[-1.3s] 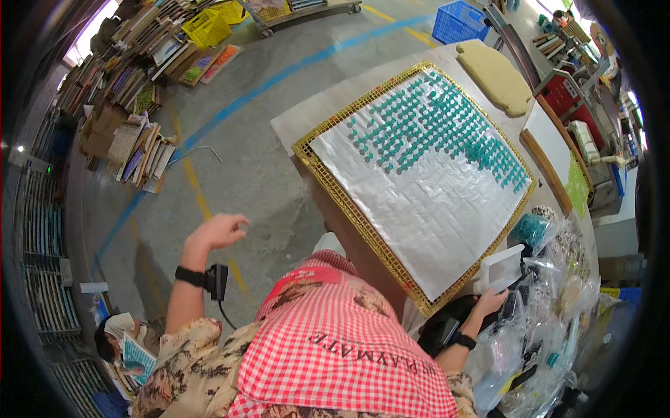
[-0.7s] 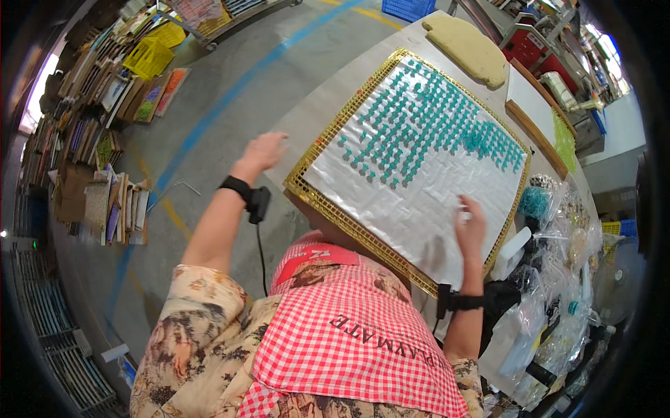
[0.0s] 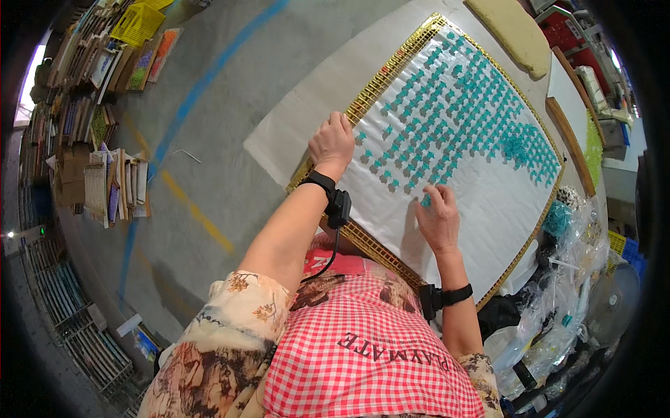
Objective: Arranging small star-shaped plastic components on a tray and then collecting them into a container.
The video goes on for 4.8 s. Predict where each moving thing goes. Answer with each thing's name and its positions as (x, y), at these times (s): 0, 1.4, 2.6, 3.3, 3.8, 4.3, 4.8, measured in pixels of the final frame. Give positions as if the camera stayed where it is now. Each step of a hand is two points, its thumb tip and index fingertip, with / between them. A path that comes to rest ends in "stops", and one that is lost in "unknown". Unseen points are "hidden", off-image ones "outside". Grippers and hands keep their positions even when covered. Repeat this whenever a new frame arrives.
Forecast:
bunch of teal plastic stars: hidden hidden (422, 177) (428, 167) (419, 200) (413, 169) (386, 171)
right hand: (419, 205)/(427, 188) (438, 184)/(446, 167) (419, 178)/(433, 162) (419, 161)/(435, 151) (414, 194)/(418, 183) (408, 169)/(413, 152) (379, 170)/(386, 155)

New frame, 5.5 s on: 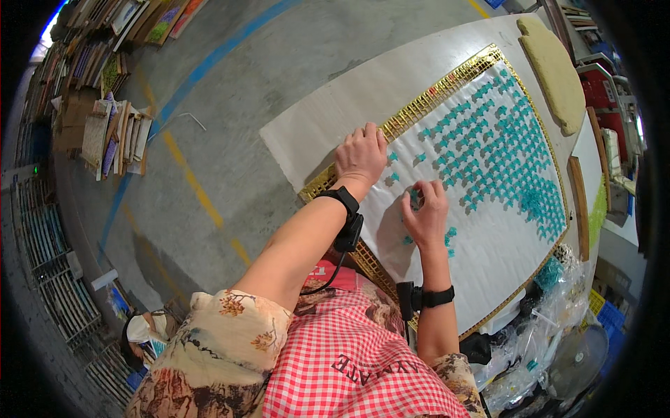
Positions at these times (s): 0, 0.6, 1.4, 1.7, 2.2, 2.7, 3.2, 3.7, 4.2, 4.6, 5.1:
bunch of teal plastic stars: (416, 196) (405, 203) (430, 168) (430, 160) (430, 172) (435, 224) stops
right hand: (409, 194)/(420, 178) (399, 199)/(401, 191) (425, 167)/(441, 155) (422, 159)/(431, 151) (425, 178)/(427, 164) (463, 204)/(470, 195) (471, 197)/(480, 189) (468, 189)/(474, 178) (457, 181)/(464, 170) (445, 183)/(453, 169) (438, 167)/(448, 153)

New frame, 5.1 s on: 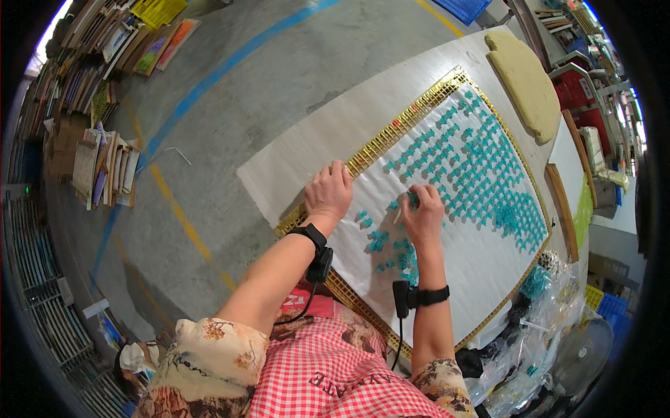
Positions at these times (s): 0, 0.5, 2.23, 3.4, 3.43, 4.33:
right hand: (406, 196)/(416, 181) (407, 181)/(415, 168) (476, 240)/(485, 230) (466, 223)/(475, 210) (465, 222)/(475, 209) (449, 221)/(460, 206)

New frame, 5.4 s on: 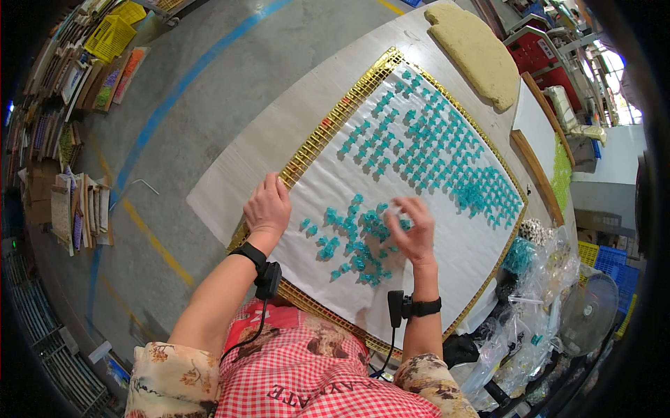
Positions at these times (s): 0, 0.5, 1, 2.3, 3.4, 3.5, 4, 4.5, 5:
right hand: (394, 216)/(396, 202) (433, 187)/(436, 177) (414, 185)/(423, 180) (389, 211)/(390, 201) (380, 175)/(391, 158) (381, 181)/(389, 164) (373, 168)/(381, 155) (386, 155)/(395, 136) (361, 164)/(368, 152)

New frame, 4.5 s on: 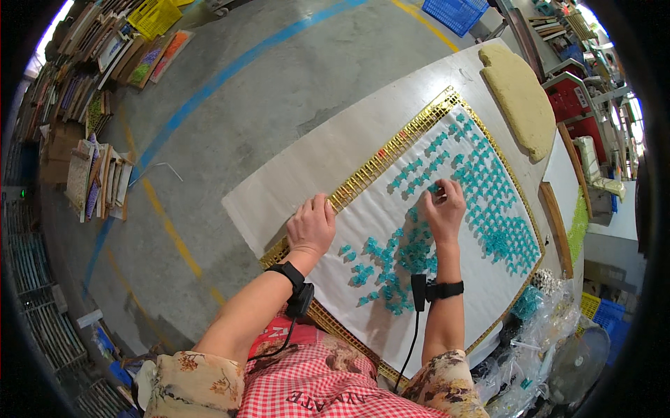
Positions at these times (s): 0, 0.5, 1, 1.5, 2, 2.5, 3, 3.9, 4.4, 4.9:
right hand: (428, 193)/(440, 176) (405, 198)/(414, 187) (426, 175)/(435, 167) (406, 196)/(413, 177) (408, 180)/(418, 169) (403, 201)/(406, 190) (427, 163)/(442, 151) (396, 173)/(407, 171) (384, 185)/(397, 177) (372, 274)/(369, 261)

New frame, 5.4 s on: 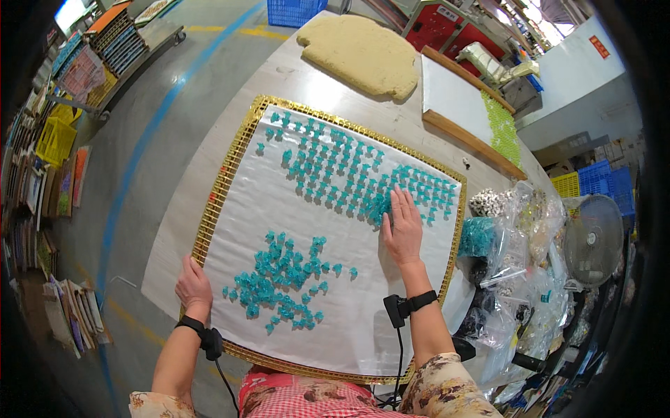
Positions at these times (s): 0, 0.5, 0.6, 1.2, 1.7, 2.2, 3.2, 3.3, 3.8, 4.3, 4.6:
right hand: (392, 216)/(394, 192) (398, 257)/(401, 238) (405, 245)/(411, 229) (384, 254)/(389, 240) (385, 246)/(387, 237) (379, 215)/(381, 191) (404, 239)/(407, 224) (403, 240)/(406, 228) (372, 249)/(380, 241) (391, 222)/(397, 202) (381, 239)/(383, 217)

